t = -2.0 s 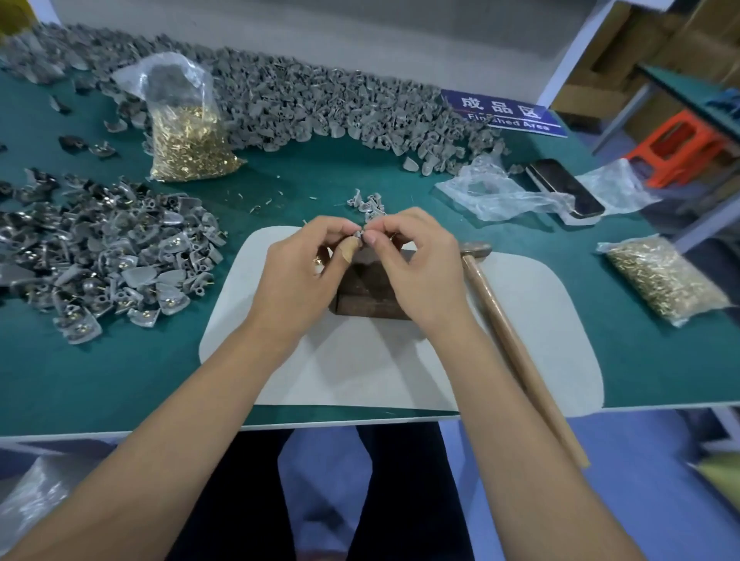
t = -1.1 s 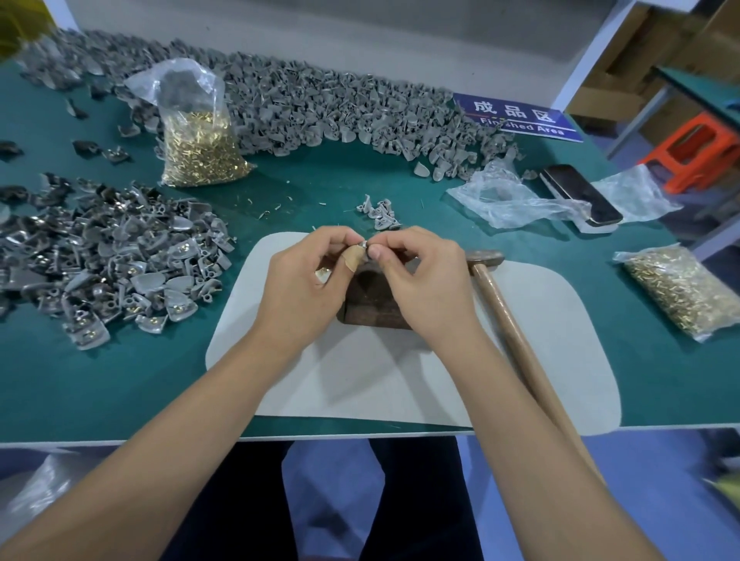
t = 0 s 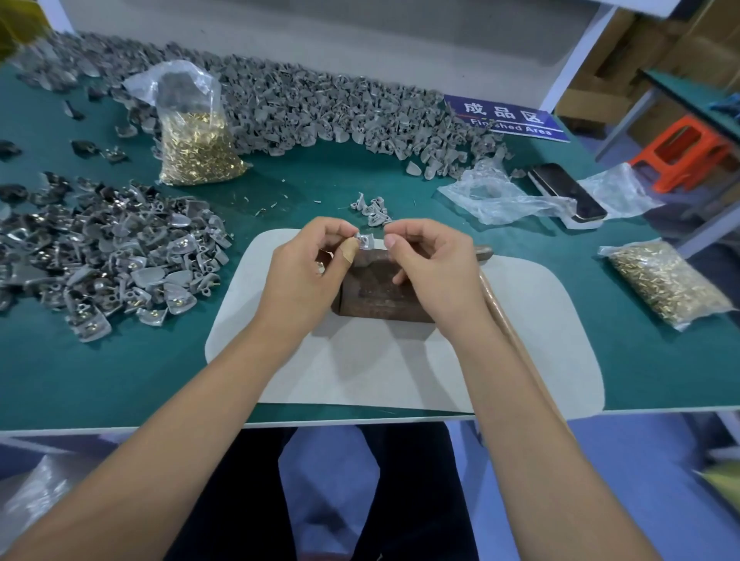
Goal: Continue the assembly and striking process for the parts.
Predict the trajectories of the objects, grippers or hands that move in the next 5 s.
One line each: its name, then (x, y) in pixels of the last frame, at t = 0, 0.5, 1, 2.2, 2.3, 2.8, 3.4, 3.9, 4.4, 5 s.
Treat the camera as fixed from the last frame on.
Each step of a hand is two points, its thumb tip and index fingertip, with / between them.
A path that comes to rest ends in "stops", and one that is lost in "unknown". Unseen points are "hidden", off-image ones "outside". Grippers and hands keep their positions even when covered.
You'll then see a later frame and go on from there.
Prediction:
wooden-handled hammer: (518, 344) (518, 344) (518, 344) (518, 344) (518, 344) (515, 321) (512, 296) (486, 307) (467, 296) (474, 311)
grey plastic clip: (364, 241) (368, 243) (366, 249) (365, 242) (365, 242) (374, 256) (376, 266) stops
left hand: (353, 240)/(355, 231) (360, 248)/(364, 239) (355, 250)/(361, 240) (354, 246)/(361, 236) (355, 246)/(364, 235) (363, 252)/(365, 249) (361, 268)/(362, 270) (370, 263)/(365, 271) (365, 260)/(359, 261) (361, 254)/(361, 253)
right hand: (391, 236)/(386, 229) (377, 241)/(372, 239) (376, 246)/(373, 246) (375, 248)/(371, 251) (374, 246)/(369, 251) (432, 244)/(421, 237) (490, 248)/(477, 267) (424, 245)/(415, 249) (421, 242)/(411, 234) (417, 248)/(408, 255)

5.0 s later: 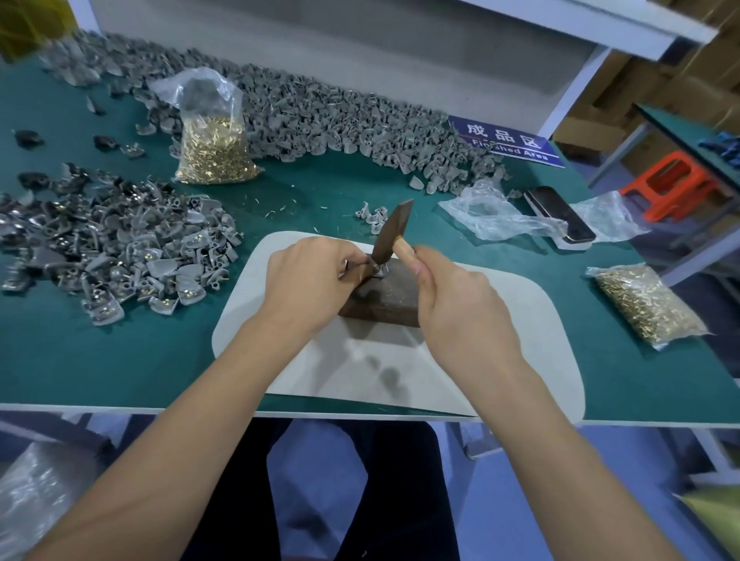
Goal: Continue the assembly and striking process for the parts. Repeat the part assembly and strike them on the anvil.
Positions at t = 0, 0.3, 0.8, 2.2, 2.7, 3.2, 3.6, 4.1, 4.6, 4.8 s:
wooden-handled hammer: (468, 315) (470, 314) (468, 310) (471, 319) (476, 318) (501, 347) stops
grey plastic clip: (379, 270) (379, 268) (378, 268) (379, 269) (382, 268) (379, 266) (296, 273) (126, 245) hidden hidden
left hand: (365, 259)/(364, 258) (368, 258)/(368, 259) (365, 259)/(361, 260) (371, 259)/(365, 261) (371, 257)/(365, 261) (365, 262)/(360, 273) (293, 276)/(289, 280) (114, 260)/(114, 243) (153, 268)/(150, 246) (202, 258)/(203, 234)
right hand: (419, 255)/(409, 262) (425, 264)/(411, 255) (425, 259)/(413, 250) (425, 267)/(413, 262) (432, 262)/(419, 255) (487, 294)/(476, 267) (304, 278)/(297, 276) (161, 230)/(152, 235) (176, 230)/(169, 226) (277, 207)/(266, 209)

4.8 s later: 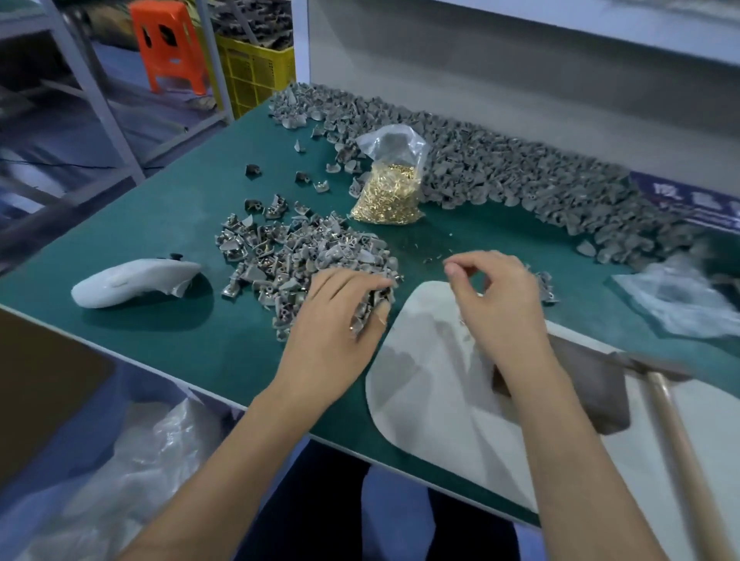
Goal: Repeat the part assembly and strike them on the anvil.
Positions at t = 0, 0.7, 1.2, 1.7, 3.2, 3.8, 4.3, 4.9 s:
left hand: (379, 304)/(385, 283) (476, 328)/(469, 332) (477, 343)/(483, 339) (503, 335)/(509, 339) (515, 280)/(537, 264) (523, 276)/(537, 248) (519, 277)/(520, 267) (527, 256)/(527, 250)
right hand: (453, 267)/(443, 267) (582, 302)/(564, 304) (576, 303)/(562, 304) (577, 302)/(560, 311) (590, 266)/(589, 258) (573, 271)/(578, 269) (564, 276)/(568, 273) (565, 276)/(568, 272)

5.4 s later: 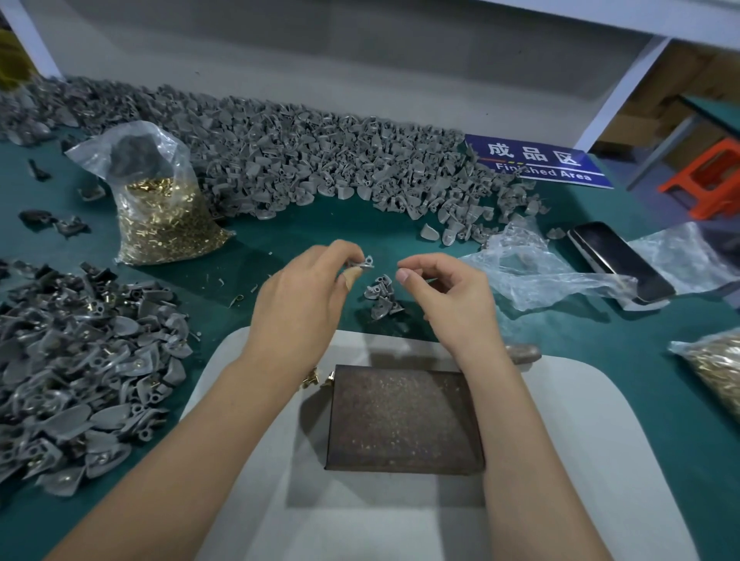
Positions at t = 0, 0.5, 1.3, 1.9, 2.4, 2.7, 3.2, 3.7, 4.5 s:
grey plastic clip: (363, 264) (382, 285) (386, 291) (377, 277) (373, 276) (378, 280) (378, 281) (380, 282) (379, 275)
left hand: (354, 272)/(357, 261) (375, 285)/(378, 282) (383, 294)/(382, 285) (370, 278)/(379, 259) (375, 284)/(382, 261) (373, 286)/(379, 267) (375, 279)/(374, 268) (376, 284)/(376, 277) (374, 277)/(373, 274)
right hand: (401, 271)/(400, 267) (401, 271)/(395, 262) (390, 280)/(384, 271) (388, 284)/(381, 277) (388, 279)/(382, 274) (391, 280)/(386, 274) (392, 280)/(387, 277) (389, 285)/(383, 287) (390, 279)/(380, 279)

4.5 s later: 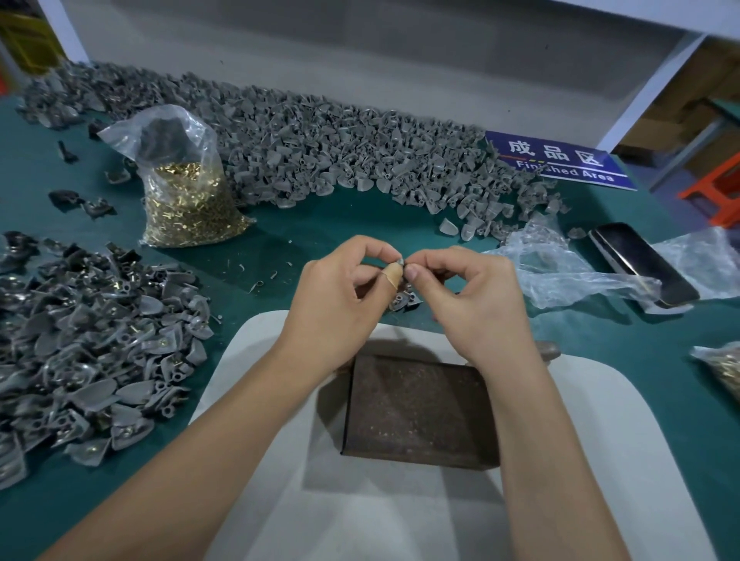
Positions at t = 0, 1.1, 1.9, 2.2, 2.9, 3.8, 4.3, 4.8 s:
wooden-handled hammer: (548, 354) (592, 497) outside outside outside outside outside (596, 526)
grey plastic clip: (401, 265) (416, 425) (412, 420) (413, 420) (410, 417) (410, 421) (406, 422) (412, 419)
left hand: (396, 267)/(395, 264) (400, 416)/(403, 417) (390, 402)/(390, 405) stops
right hand: (411, 270)/(402, 269) (539, 411)/(549, 396) (540, 458)/(504, 467) (566, 482)/(514, 418) (524, 471)/(480, 445) (518, 485)/(477, 431) (523, 485)/(478, 437) (547, 434)/(522, 371)

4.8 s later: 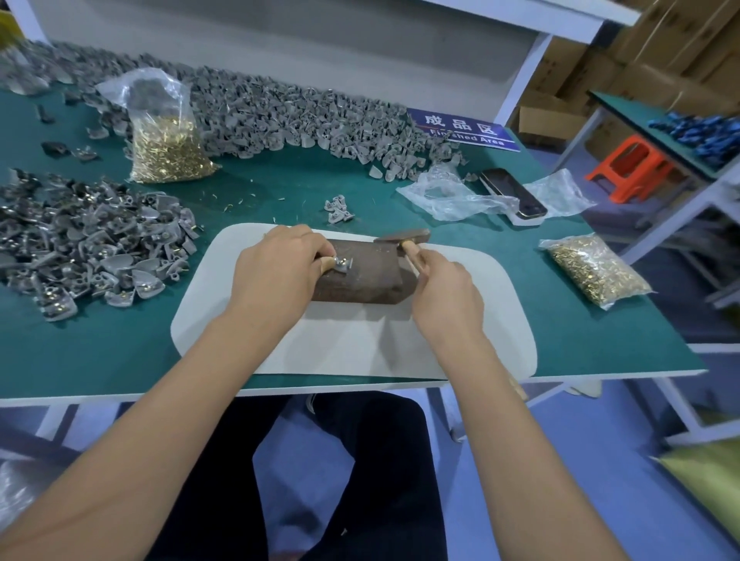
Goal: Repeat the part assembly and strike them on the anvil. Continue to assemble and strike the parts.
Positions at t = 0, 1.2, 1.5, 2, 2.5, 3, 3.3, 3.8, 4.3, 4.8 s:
wooden-handled hammer: (451, 307) (395, 297) (395, 297) (395, 297) (395, 297) hidden hidden hidden hidden hidden
grey plastic clip: (343, 265) (132, 226) hidden hidden hidden hidden hidden hidden hidden hidden
grey plastic clip: hidden hidden hidden hidden hidden hidden hidden hidden (341, 217) (343, 194)
left hand: (330, 250)/(329, 256) (101, 218)/(94, 219) (204, 211)/(181, 259) (262, 227)/(268, 229) (323, 168)/(333, 184) (339, 200)/(338, 180) (343, 217)/(350, 189) (337, 209)/(341, 208) (331, 218)/(345, 202) (337, 193)/(340, 192)
right hand: (431, 276)/(417, 245) (168, 220)/(161, 228) (299, 210)/(298, 222) (331, 201)/(320, 216) (333, 185)/(329, 175) (369, 186)/(367, 186) (365, 190)/(362, 192) (364, 191)/(361, 193) (355, 199)/(354, 203) (361, 180)/(359, 180)

